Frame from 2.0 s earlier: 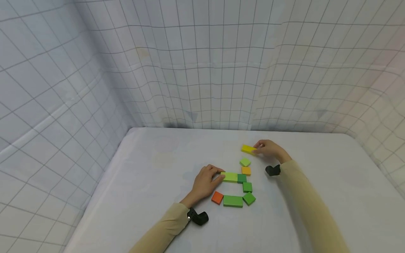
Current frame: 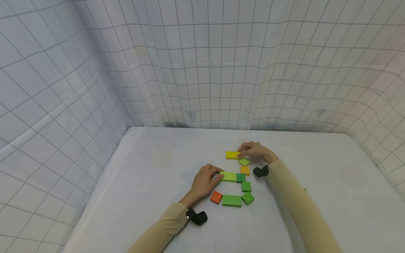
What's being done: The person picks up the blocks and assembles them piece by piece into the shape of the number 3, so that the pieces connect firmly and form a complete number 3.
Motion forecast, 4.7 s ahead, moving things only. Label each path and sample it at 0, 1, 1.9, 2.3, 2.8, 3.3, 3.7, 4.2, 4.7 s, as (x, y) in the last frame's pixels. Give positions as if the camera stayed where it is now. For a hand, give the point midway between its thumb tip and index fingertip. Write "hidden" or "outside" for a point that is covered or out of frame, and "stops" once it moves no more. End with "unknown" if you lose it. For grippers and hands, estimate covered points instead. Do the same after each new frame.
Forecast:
green square block: (302, 191) (302, 191) (302, 191) (302, 191) (302, 191) (302, 191) (301, 193) (290, 184) (265, 161)
right hand: (231, 155) (232, 155) (232, 156) (231, 150) (238, 150) (276, 164) (290, 187) (283, 183) (260, 161)

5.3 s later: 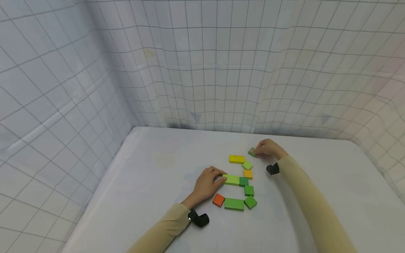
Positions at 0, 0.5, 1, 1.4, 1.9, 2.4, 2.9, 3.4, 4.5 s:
green square block: (253, 152) (242, 145) (229, 147) (225, 150) (225, 154) (224, 157) (224, 155) (223, 153) hidden
right hand: (248, 152) (236, 146) (224, 146) (220, 150) (217, 153) stops

